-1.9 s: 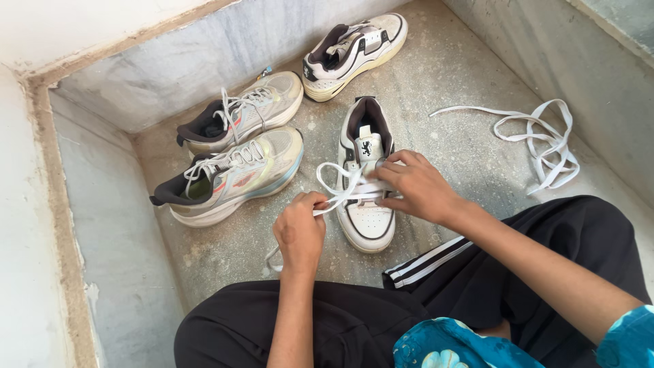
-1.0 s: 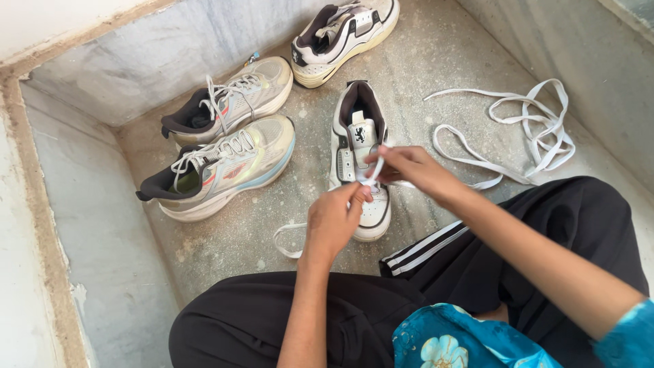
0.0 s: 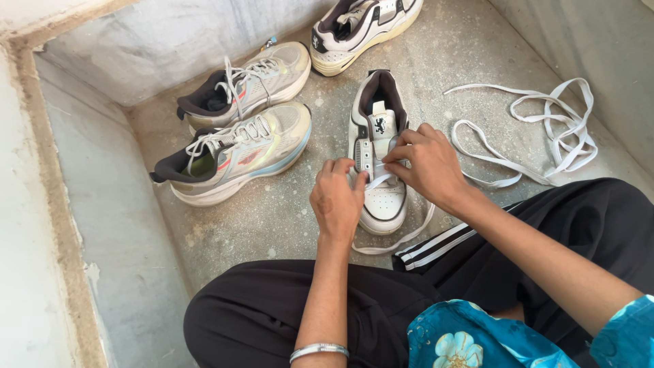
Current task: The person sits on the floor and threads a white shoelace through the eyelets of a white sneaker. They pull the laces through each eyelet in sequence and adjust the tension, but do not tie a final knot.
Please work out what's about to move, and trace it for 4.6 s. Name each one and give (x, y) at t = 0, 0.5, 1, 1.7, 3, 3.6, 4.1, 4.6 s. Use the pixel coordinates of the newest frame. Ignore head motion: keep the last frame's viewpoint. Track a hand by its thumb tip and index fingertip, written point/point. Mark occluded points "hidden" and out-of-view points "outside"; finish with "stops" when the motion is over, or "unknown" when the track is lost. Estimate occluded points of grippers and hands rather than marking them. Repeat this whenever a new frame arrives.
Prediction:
white sneaker with black trim: (379, 152) (383, 149) (383, 148) (380, 151) (387, 147) (407, 153) (390, 138) (388, 141)
white shoelace: (382, 179) (383, 178) (373, 189) (370, 193) (368, 180) (414, 191) (371, 167) (364, 171)
left hand: (366, 173)/(352, 163) (378, 174)/(358, 169) (361, 173)/(361, 172) (352, 174)/(349, 175) (170, 207)/(178, 202) (400, 186)/(389, 190) (257, 172)/(261, 165) (202, 210)/(222, 200)
right hand: (389, 171)/(388, 161) (386, 175)/(387, 168) (378, 175)/(379, 171) (378, 183)/(377, 175) (405, 159)/(409, 157) (419, 167)/(426, 162) (396, 155)/(402, 150) (395, 157)/(402, 152)

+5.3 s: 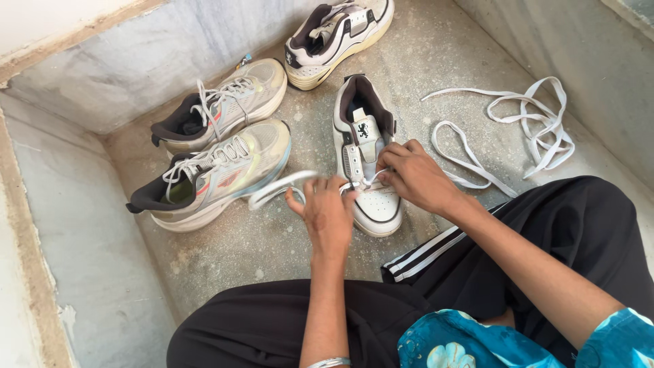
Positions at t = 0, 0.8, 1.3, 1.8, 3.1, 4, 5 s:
white shoelace: (362, 184) (358, 178) (352, 178) (376, 176) (377, 176) (374, 178) (388, 183)
left hand: (358, 191)/(347, 185) (314, 183)/(323, 191) (291, 170)/(284, 169) (347, 183)/(335, 166) (372, 190)/(364, 167) (232, 190)/(224, 179) (391, 202)/(397, 178)
right hand: (380, 178)/(381, 170) (371, 188)/(374, 164) (378, 170)/(372, 163) (394, 185)/(394, 166) (404, 172)/(405, 188) (534, 118)/(529, 117) (406, 206)/(399, 176)

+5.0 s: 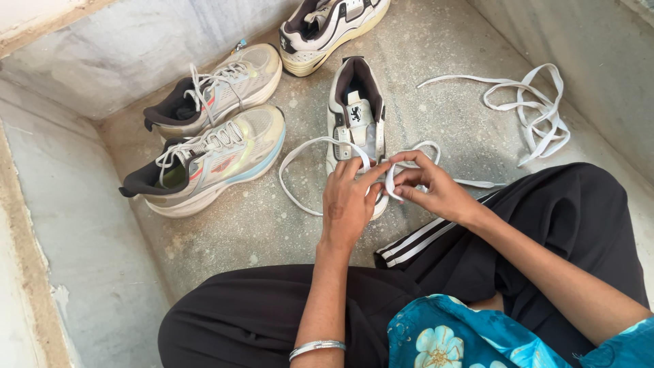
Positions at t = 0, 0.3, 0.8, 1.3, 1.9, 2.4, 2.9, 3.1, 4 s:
white shoelace: (378, 167) (383, 169) (349, 151) (354, 156) (360, 157) (354, 162) (354, 164) (355, 167) (378, 166)
left hand: (381, 186)/(387, 161) (385, 190)/(392, 179) (289, 171)/(286, 164) (328, 171)/(318, 152) (329, 164)/(328, 158) (333, 165)/(348, 157) (321, 166)/(335, 152) (325, 160)/(320, 145) (381, 172)/(376, 165)
right hand: (396, 190)/(390, 160) (395, 197)/(391, 160) (515, 103)/(505, 105) (424, 161)/(415, 129) (423, 152)/(425, 174) (389, 172)/(371, 163) (379, 173)/(372, 164) (379, 174)/(381, 165) (404, 112)/(401, 107)

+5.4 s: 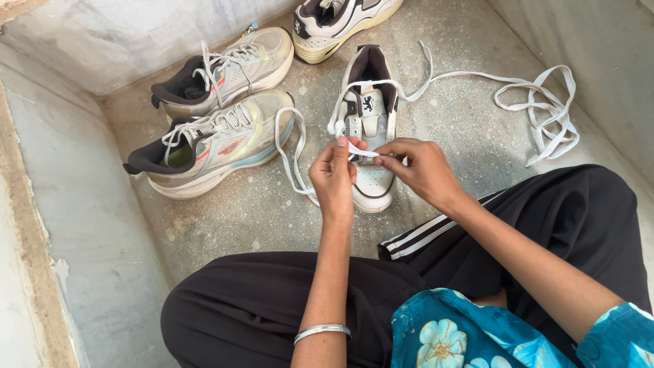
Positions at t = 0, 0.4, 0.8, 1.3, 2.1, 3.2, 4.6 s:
white shoelace: (362, 152) (364, 163) (354, 161) (346, 158) (368, 160) (402, 169) (401, 159)
left hand: (343, 138)/(358, 143) (321, 143)/(342, 148) (285, 145)/(307, 150) (250, 143)/(265, 138) (351, 148)/(306, 131) (386, 165)/(383, 150) (374, 175)/(359, 177)
right hand: (377, 164)/(376, 155) (388, 170)/(389, 161) (397, 168)/(398, 161) (417, 167)/(416, 160) (393, 183)/(392, 177) (449, 162)/(448, 157) (477, 139)/(474, 158)

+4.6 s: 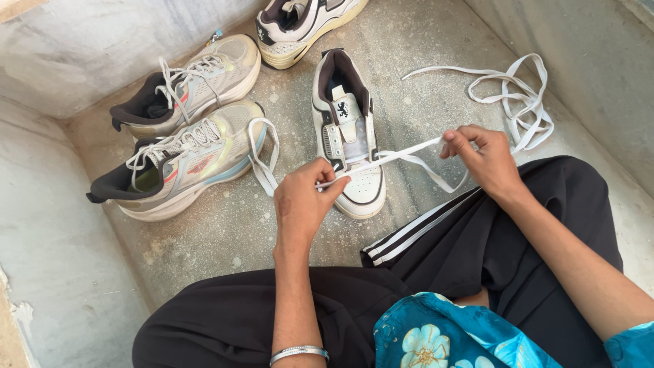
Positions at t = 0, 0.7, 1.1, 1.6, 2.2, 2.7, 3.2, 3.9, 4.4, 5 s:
white shoelace: (373, 163) (366, 154) (365, 148) (386, 153) (369, 165) (374, 169) (364, 166) (349, 160) (342, 164) (355, 170)
left hand: (346, 181)/(331, 184) (325, 168)/(324, 170) (300, 164)/(300, 167) (378, 170)/(379, 138) (387, 166)/(400, 165) (366, 160)/(357, 150) (344, 155)/(341, 155) (290, 152)/(283, 149) (258, 159)/(256, 151) (325, 152)/(317, 141)
right hand: (448, 136)/(447, 154) (477, 114)/(466, 131) (484, 112)/(476, 131) (432, 174)/(426, 182) (412, 188)/(411, 183) (412, 179)/(413, 175) (413, 175)/(413, 175) (415, 169)/(417, 169) (418, 171)/(425, 172) (433, 162)/(439, 143)

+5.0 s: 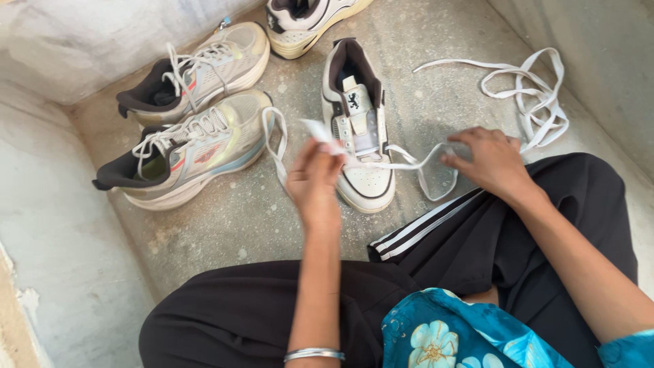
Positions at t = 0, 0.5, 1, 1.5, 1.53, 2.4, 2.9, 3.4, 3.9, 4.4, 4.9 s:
white shoelace: (363, 165) (390, 149) (387, 164) (366, 158) (367, 157) (346, 147) (327, 147) (333, 139) (322, 142) (309, 140) (322, 139)
left hand: (332, 146)/(324, 134) (406, 176)/(404, 167) (373, 163)/(375, 162) (357, 153)/(336, 147) (355, 153)/(336, 147) (333, 146)/(328, 147) (236, 156)/(240, 151) (341, 148)/(324, 139) (230, 144)/(221, 142) (343, 136)/(339, 139) (293, 150)/(291, 136)
right hand: (441, 157)/(448, 138) (394, 133)/(382, 145) (379, 120)/(372, 114) (366, 143)/(363, 133) (365, 143)/(363, 134) (352, 153)/(355, 143) (352, 147)/(358, 144) (358, 149)/(359, 144) stops

